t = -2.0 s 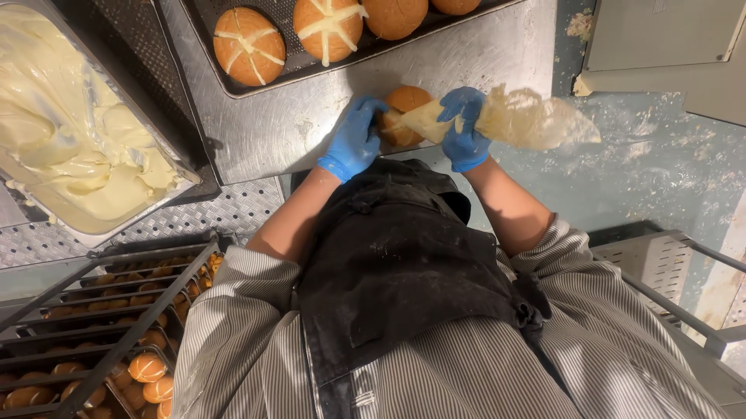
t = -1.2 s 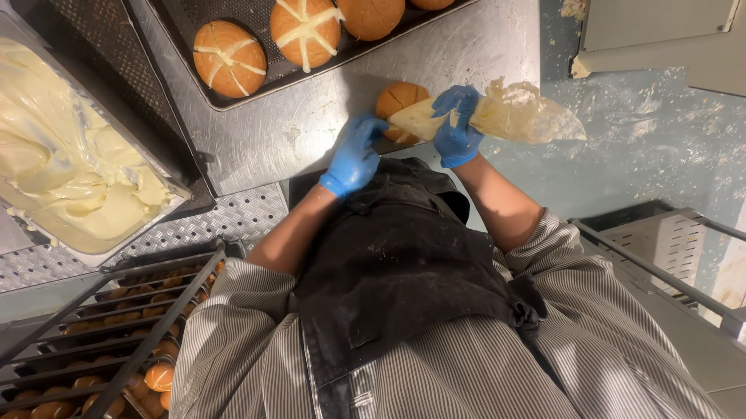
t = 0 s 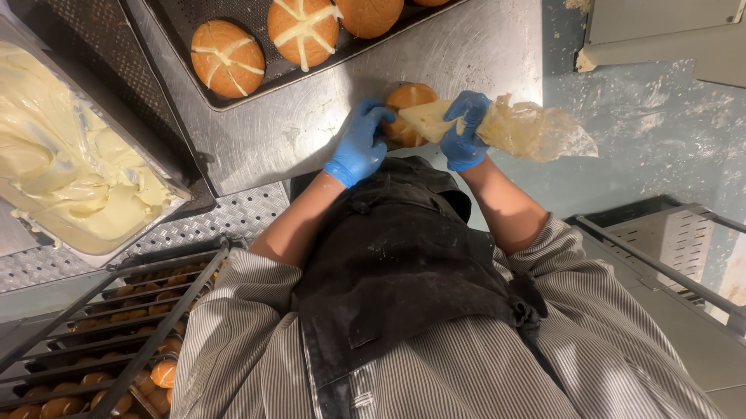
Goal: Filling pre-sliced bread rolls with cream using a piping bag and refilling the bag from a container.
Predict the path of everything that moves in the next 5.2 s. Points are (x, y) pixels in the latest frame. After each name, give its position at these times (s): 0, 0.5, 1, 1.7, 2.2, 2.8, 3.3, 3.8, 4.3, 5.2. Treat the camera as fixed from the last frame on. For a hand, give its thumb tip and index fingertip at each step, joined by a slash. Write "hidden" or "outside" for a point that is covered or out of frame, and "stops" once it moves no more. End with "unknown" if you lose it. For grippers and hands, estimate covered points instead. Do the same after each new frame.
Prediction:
clear plastic piping bag: (495, 126) (541, 100) (565, 112) (580, 133) (529, 102) (423, 86) (352, 207) (362, 275) (491, 143) (625, 19)
round sliced bread roll: (411, 113) (414, 116) (435, 125) (215, 22) outside stops
round sliced bread roll: hidden hidden outside outside outside (296, 271) outside outside (391, 223) (459, 42)
left hand: (375, 142)/(390, 119) (403, 140)/(397, 118) (423, 130)/(419, 109) (200, 21)/(192, 6) outside (265, 250)/(297, 222) outside/(319, 412) outside (384, 227)/(357, 211) (451, 55)/(423, 28)
right hand: (473, 109)/(454, 117) (542, 90)/(550, 68) (614, 95)/(572, 85) (636, 111)/(601, 116) (572, 64)/(534, 76) (404, 49)/(393, 74) (340, 170)/(337, 192) (342, 253)/(343, 283) (493, 126)/(475, 122) outside

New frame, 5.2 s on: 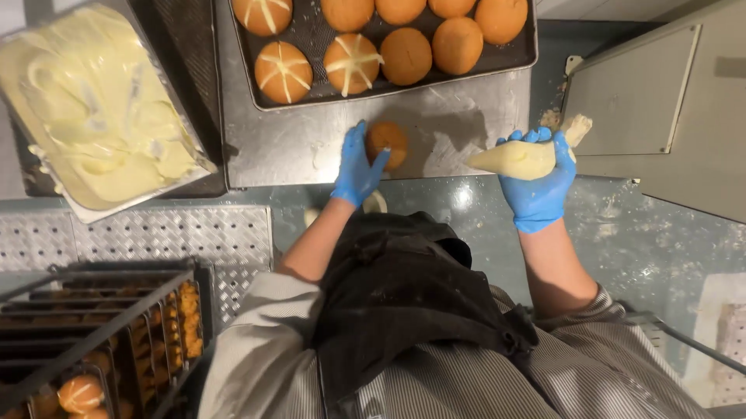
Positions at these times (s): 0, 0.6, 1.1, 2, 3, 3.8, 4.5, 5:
clear plastic piping bag: (528, 157) (467, 143) (463, 141) (477, 153) (476, 150) (463, 132) (459, 142) (457, 143)
round sliced bread roll: (386, 144) (401, 150) (403, 157) (402, 154) (403, 135) (397, 132) stops
left hand: (386, 151)/(362, 123) (394, 185)/(389, 153) (399, 189)/(389, 158) (383, 176)/(385, 148) (376, 146)/(404, 126) (371, 148)/(381, 138) (366, 134)/(387, 117) (362, 137)/(392, 114)
right hand: (562, 138)/(546, 140) (488, 118)/(475, 128) (471, 124)/(457, 132) (444, 138)/(431, 147) (446, 129)/(442, 137) (453, 117)/(436, 128) (441, 121)/(426, 128) (443, 122)/(427, 131)

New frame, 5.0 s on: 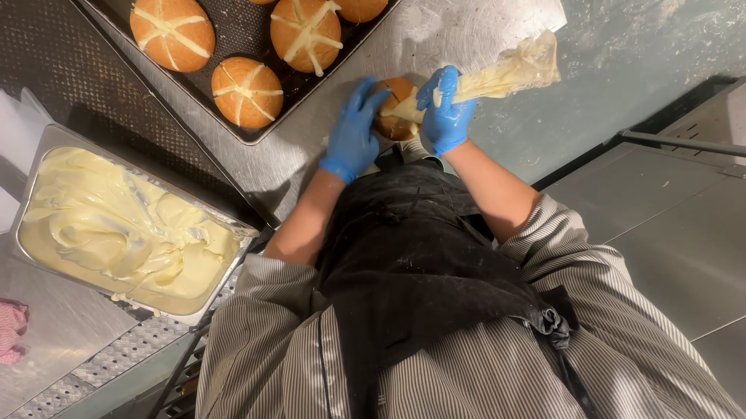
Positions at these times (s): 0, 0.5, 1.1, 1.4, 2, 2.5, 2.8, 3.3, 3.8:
clear plastic piping bag: (472, 86) (465, 97) (550, 64) (580, 89) (595, 58) (570, 118) (556, 131) (571, 75) (559, 73)
round sliced bread roll: (397, 108) (392, 109) (409, 109) (428, 120) (140, 13) outside outside outside hidden
round sliced bread roll: hidden hidden hidden hidden (218, 2) outside outside (403, 138) (418, 125)
left hand: (367, 131)/(386, 93) (371, 151)/(376, 122) (402, 133)/(397, 118) (420, 138)/(412, 122) (106, 25)/outside (207, 7)/outside (223, 8)/outside (419, 161)/(402, 109) (428, 160)/(412, 137)
right hand: (447, 73)/(432, 89) (431, 85)/(419, 98) (614, 26)/(565, 39) (635, 47)/(598, 69) (646, 7)/(606, 45) (625, 76)/(583, 105) (613, 94)/(569, 105) (616, 36)/(578, 45) (589, 29)/(575, 45)

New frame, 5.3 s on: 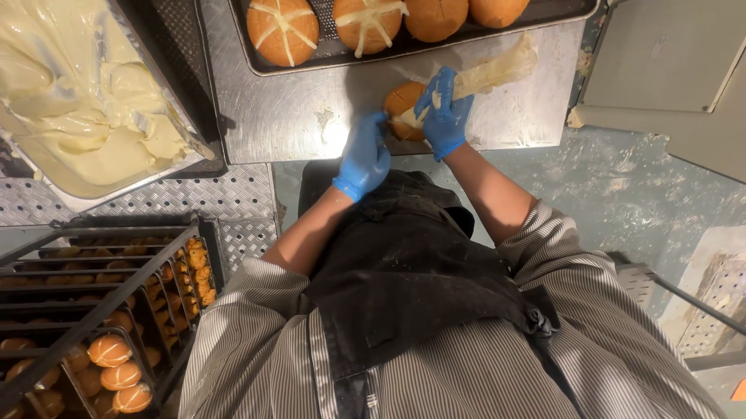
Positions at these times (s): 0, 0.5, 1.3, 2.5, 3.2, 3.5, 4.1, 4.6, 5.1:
clear plastic piping bag: (466, 84) (475, 89) (472, 90) (495, 70) (495, 81) (463, 74) (548, 80) (629, 170) (627, 166)
round sliced bread roll: (408, 111) (414, 110) (416, 112) (421, 118) (419, 117) (413, 122) (430, 112) (454, 113) outside
left hand: (376, 148)/(383, 116) (380, 149)/(396, 122) (383, 156)/(392, 121) (386, 140)/(413, 94) (404, 150)/(400, 120) (401, 153)/(394, 123) (417, 135)/(414, 121) (443, 125)/(436, 110) outside
right hand: (441, 80)/(433, 88) (447, 81)/(438, 88) (446, 80)/(436, 89) (482, 63)/(477, 52) (465, 89)/(456, 90) (425, 78)/(421, 95) (514, 95)/(518, 86) (631, 155)/(606, 165) (607, 156)/(581, 176)

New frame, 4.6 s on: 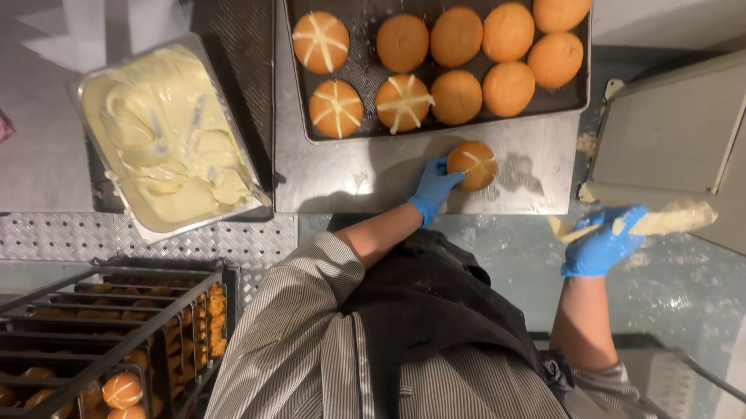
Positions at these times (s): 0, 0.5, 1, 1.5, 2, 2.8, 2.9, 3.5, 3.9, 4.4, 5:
clear plastic piping bag: (635, 222) (632, 219) (546, 178) (378, 182) (208, 255) (98, 247) (97, 247) (178, 246) (176, 217) (230, 246) (218, 244)
round sliced bread roll: (471, 165) outside outside stops
left hand: (462, 174)/(455, 160) outside (497, 181)/(498, 120) (336, 241)/(330, 216) (185, 287)/(172, 251) (109, 259)/(109, 231) (110, 259)/(114, 235) (134, 246)/(148, 231) (184, 238)/(178, 217) (268, 215)/(284, 221) (188, 242)/(220, 231)
right hand: (636, 209)/(614, 217) (612, 209)/(590, 226) (487, 197)/(492, 201) (369, 237)/(348, 214) (198, 261)/(139, 220) (110, 263)/(100, 253) (111, 265)/(99, 254) (181, 202)/(177, 189) (141, 254)/(138, 198) (207, 208)/(188, 210) (208, 233)/(194, 228)

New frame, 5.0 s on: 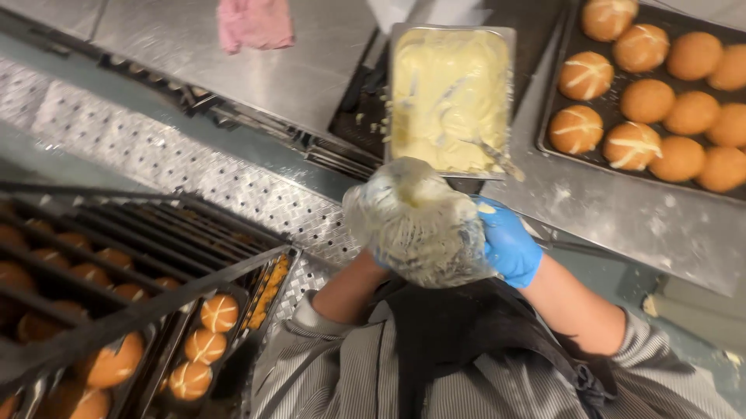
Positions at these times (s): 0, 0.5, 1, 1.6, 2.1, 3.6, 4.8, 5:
clear plastic piping bag: (420, 223) (417, 201) (379, 225) (362, 245) (380, 229) (466, 121) (445, 138) (448, 139)
metal scoop with handle: (494, 156) (494, 156) (469, 159) (474, 128) (495, 158) (558, 114) (557, 82) (601, 82)
left hand: (364, 214)/(393, 214) (347, 235)/(372, 230) (359, 227)/(381, 221) (372, 203)/(387, 193) (377, 202)/(391, 192) (477, 139)/(472, 105) (413, 126)/(438, 111) (410, 131)/(430, 109)
right hand: (463, 210)/(440, 202) (485, 198)/(475, 200) (473, 193)/(485, 197) (496, 155)/(497, 157) (522, 180)/(526, 183) (554, 152)/(547, 125) (568, 196)/(566, 136) (610, 175)/(605, 124)

